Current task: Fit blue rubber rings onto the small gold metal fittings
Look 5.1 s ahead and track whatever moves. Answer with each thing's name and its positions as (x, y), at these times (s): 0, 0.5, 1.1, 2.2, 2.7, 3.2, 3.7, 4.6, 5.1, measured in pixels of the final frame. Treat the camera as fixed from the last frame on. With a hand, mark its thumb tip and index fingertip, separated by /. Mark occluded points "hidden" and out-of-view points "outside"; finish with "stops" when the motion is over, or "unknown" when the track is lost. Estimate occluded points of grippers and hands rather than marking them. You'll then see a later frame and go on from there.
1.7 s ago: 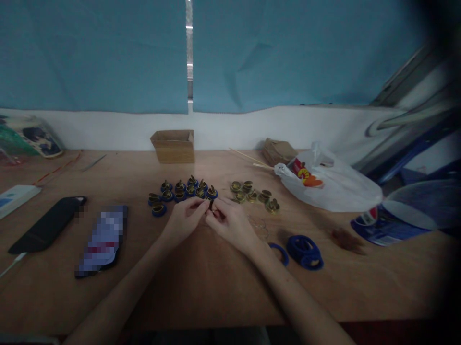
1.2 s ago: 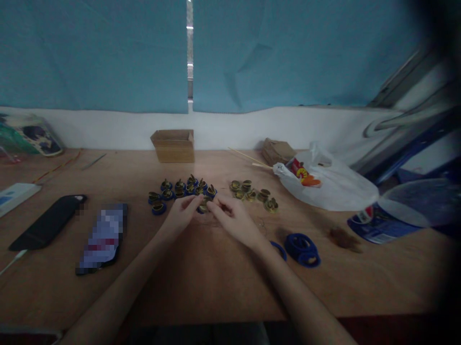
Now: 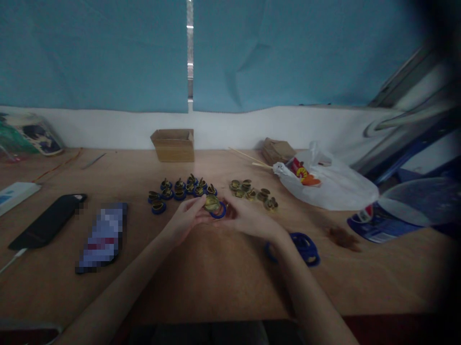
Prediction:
small gold metal fitting: (212, 204) (206, 201) (214, 211) (243, 213) (254, 202) hidden hidden hidden hidden
blue rubber ring: (218, 211) (303, 213) (303, 243) hidden hidden hidden hidden hidden hidden
blue rubber ring: hidden hidden hidden hidden (208, 205) (208, 201) (207, 199) (206, 194) (205, 195)
left hand: (208, 195)/(214, 202) (203, 191)/(208, 198) (215, 202)/(214, 205) (234, 243)/(229, 206) (209, 210)/(212, 205) (207, 204)/(209, 192) (202, 206)/(204, 199) (210, 207)/(207, 193) (205, 200)/(203, 193)
right hand: (215, 224)/(213, 206) (292, 214)/(296, 204) (295, 245)/(300, 232) (242, 217)/(242, 205) (259, 206)/(256, 199) (222, 207)/(222, 204) (212, 204)/(213, 202) (211, 196)/(207, 194) (210, 200)/(209, 194)

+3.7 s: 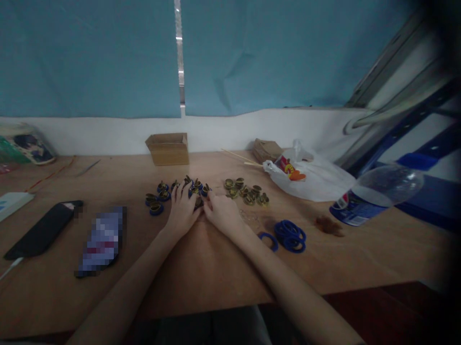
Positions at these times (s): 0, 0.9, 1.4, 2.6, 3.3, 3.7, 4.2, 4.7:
left hand: (199, 205)/(201, 198) (206, 204)/(203, 191) (201, 198)/(199, 192) (195, 203)/(202, 192) (195, 199)/(195, 195) (200, 201)/(197, 191) (197, 201)/(195, 201) (199, 199)/(193, 193)
right hand: (208, 202)/(209, 201) (206, 194)/(203, 192) (206, 198)/(205, 193) (206, 199)/(204, 197) (203, 200)/(202, 192) (207, 198)/(203, 191) stops

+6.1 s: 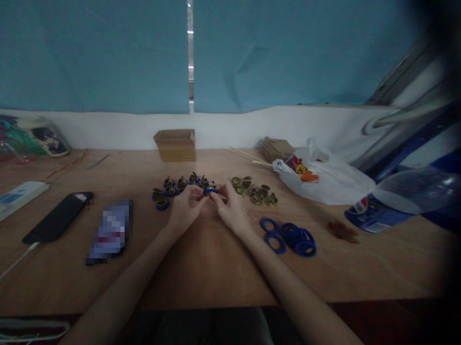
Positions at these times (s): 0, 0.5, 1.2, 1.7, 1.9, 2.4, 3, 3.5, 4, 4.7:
small gold metal fitting: (210, 193) (211, 194) (211, 195) (211, 195) (211, 195) (212, 196) (206, 191) (203, 192) (199, 193) (204, 197)
blue rubber ring: (211, 192) (211, 193) (209, 193) (212, 194) (212, 194) (213, 195) (206, 189) (201, 192) hidden hidden
left hand: (207, 198)/(202, 192) (207, 201)/(205, 200) (211, 200)/(206, 195) (210, 201)/(206, 198) (210, 202)/(206, 198) (210, 201)/(205, 198) (205, 194)/(199, 191) (199, 188)/(196, 192) stops
right hand: (213, 193)/(215, 191) (214, 194)/(216, 192) (214, 190)/(217, 191) (213, 196)/(216, 192) (212, 197)/(216, 193) (212, 197)/(216, 195) (214, 189)/(211, 184) (208, 199)/(208, 176) (202, 208)/(196, 202) (209, 200)/(206, 198)

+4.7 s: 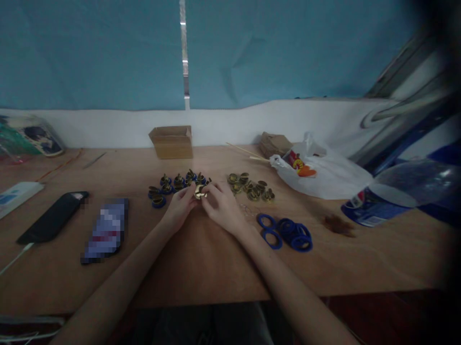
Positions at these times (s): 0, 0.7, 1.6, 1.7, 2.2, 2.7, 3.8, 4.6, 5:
small gold metal fitting: (200, 194) (199, 195) (200, 196) (200, 196) (201, 196) (195, 196) (201, 201) (204, 208) (207, 212)
blue rubber ring: hidden hidden hidden hidden hidden (204, 192) (282, 196) (294, 227) hidden
left hand: (196, 184)/(202, 189) (199, 187)/(201, 190) (204, 190)/(205, 190) (204, 190)/(205, 189) (197, 185)/(202, 187) (192, 181)/(200, 190) (199, 184)/(207, 195) (212, 194)/(210, 202) (219, 218)/(218, 204)
right hand: (206, 197)/(202, 195) (202, 200)/(201, 203) (202, 204)/(204, 206) (201, 203)/(204, 207) (229, 190)/(230, 195) (238, 194)/(241, 195) (275, 198)/(282, 188) (291, 223)/(300, 210) (216, 213)/(218, 209)

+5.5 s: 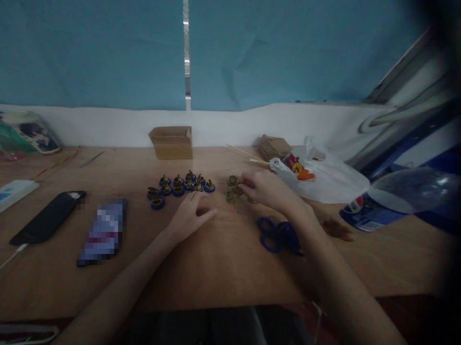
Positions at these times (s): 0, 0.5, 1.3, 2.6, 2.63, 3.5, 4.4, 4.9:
small gold metal fitting: hidden hidden (179, 188) (201, 197) (201, 197) (206, 194) stops
blue rubber ring: hidden hidden (180, 192) (204, 193) (204, 193) (206, 191) stops
left hand: (214, 211)/(211, 197) (192, 197)/(192, 182) (183, 192)/(183, 182) (199, 187)/(206, 188) (198, 187)/(206, 188) (202, 191)/(204, 186) (206, 197)/(210, 194) (208, 199)/(208, 188)
right hand: (242, 186)/(243, 190) (250, 187)/(249, 190) (245, 187)/(246, 188) (204, 203)/(201, 190) (202, 204)/(201, 190) (211, 197)/(208, 189) (213, 202)/(209, 195) (213, 198)/(213, 195)

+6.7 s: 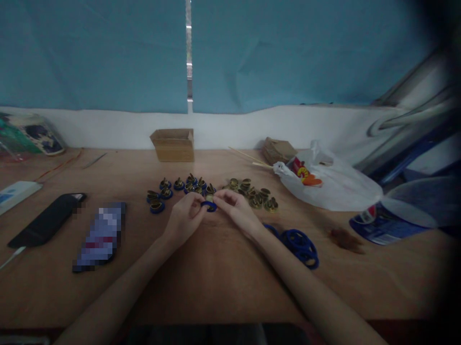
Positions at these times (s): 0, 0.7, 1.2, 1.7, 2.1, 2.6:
small gold metal fitting: (210, 198) (214, 190) (206, 196) (206, 204) stops
blue rubber ring: (208, 206) (207, 213) (203, 215) (206, 212) hidden hidden
left hand: (205, 205)/(205, 202) (209, 202)/(206, 203) (201, 195)/(208, 204) (205, 195)/(210, 205) (212, 204)/(211, 207) (209, 200)/(207, 204)
right hand: (213, 197)/(214, 199) (220, 197)/(216, 197) (213, 204)/(207, 200) (216, 202)/(212, 196) (215, 205)/(213, 201) (212, 205)/(212, 209)

